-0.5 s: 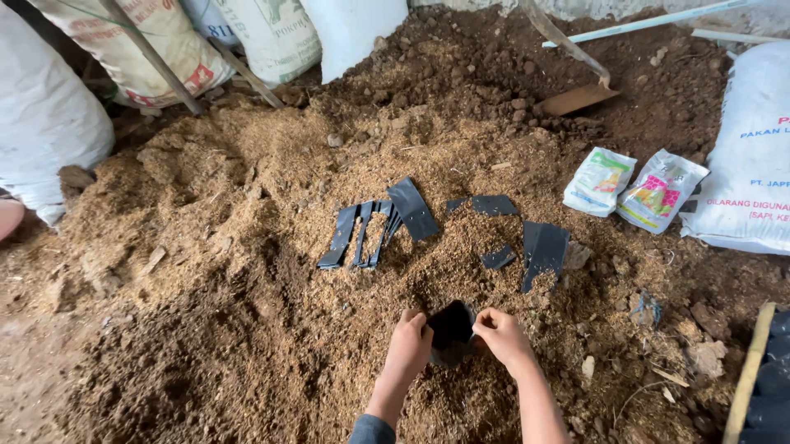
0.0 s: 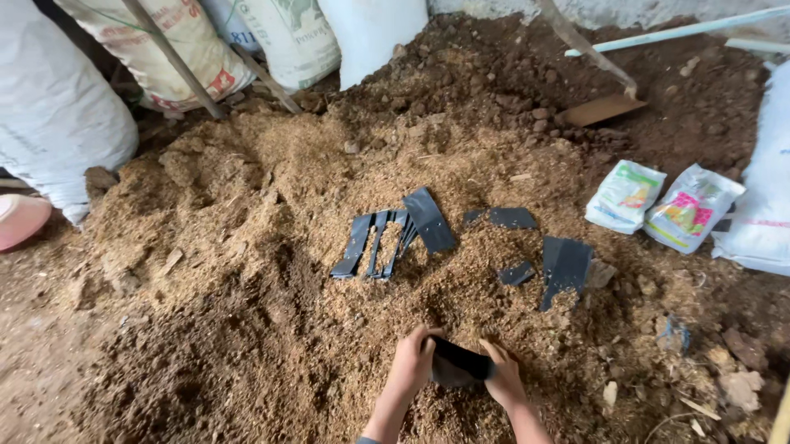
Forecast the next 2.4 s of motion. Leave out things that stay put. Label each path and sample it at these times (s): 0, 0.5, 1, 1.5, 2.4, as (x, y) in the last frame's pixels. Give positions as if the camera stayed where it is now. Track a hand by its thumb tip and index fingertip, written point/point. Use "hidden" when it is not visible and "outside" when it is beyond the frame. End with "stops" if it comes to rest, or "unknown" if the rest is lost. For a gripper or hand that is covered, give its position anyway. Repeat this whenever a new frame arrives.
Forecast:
black plastic planting bag: (459, 364) (460, 367) (475, 412) (466, 415) (474, 403)
left hand: (432, 341)/(441, 343) (432, 338)/(442, 342) (443, 386)/(457, 383) (435, 400)/(428, 407) (455, 422)/(454, 430)
right hand: (479, 357)/(478, 341) outside/(438, 391) (515, 433)/(510, 415) (494, 412)/(494, 404) (515, 413)/(509, 409)

